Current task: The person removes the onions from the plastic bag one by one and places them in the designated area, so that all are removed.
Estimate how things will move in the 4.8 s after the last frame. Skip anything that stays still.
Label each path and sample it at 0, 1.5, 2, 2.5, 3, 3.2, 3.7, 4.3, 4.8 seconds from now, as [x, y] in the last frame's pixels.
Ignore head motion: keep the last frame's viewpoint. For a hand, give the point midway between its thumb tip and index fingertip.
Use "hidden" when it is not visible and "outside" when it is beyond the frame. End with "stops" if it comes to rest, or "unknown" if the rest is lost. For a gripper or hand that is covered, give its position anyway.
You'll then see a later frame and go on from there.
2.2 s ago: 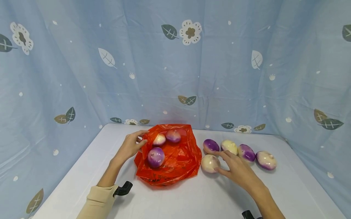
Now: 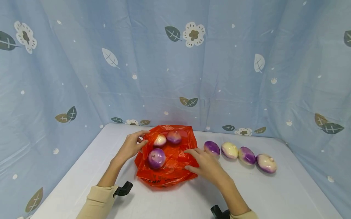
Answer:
purple onion: [157, 158] [157, 158] [156, 159] [157, 160] [157, 161] [158, 161] [165, 160] [174, 158] [188, 153]
right hand: [184, 161] [160, 159] [154, 159] [153, 161] [154, 161] [154, 162] [161, 160] [171, 160] [185, 155]

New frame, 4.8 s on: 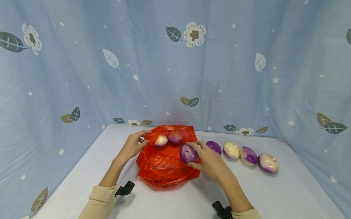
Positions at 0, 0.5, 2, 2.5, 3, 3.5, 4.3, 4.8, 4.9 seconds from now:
purple onion: [189, 153] [206, 151] [233, 163] stops
right hand: [186, 155] [203, 153] [232, 164] [232, 165] [231, 164] [232, 164] [233, 162] [232, 157] [230, 156]

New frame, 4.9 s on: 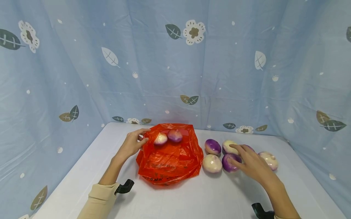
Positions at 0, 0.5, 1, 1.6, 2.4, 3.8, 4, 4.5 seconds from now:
right hand: [230, 154] [218, 149] [202, 148] [186, 149] [176, 145] [175, 139] stops

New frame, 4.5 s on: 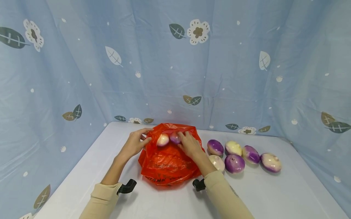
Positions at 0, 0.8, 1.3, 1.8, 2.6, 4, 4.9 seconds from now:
light purple and white onion: [175, 138] [176, 141] [178, 143] [188, 145] [233, 150] [256, 173] [255, 173]
right hand: [177, 140] [175, 143] [179, 145] [190, 149] [235, 155] [257, 179] [256, 175]

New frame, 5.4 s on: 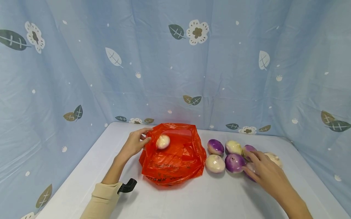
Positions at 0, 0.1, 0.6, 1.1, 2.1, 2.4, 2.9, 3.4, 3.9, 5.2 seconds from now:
cream white onion: [163, 142] [163, 142] [163, 142] [163, 142] [163, 142] [163, 142] [163, 143] [163, 144] [164, 146] [193, 145]
right hand: [243, 162] [239, 160] [213, 153] [189, 153] [163, 147] [161, 144] [160, 144] [160, 144] [163, 146] [193, 147]

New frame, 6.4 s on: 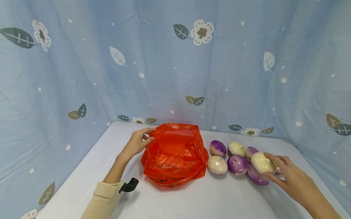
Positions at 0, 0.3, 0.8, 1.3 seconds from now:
cream white onion: [264, 164] [280, 171] [282, 181] [281, 183]
right hand: [265, 167] [282, 175] [286, 184] [284, 187]

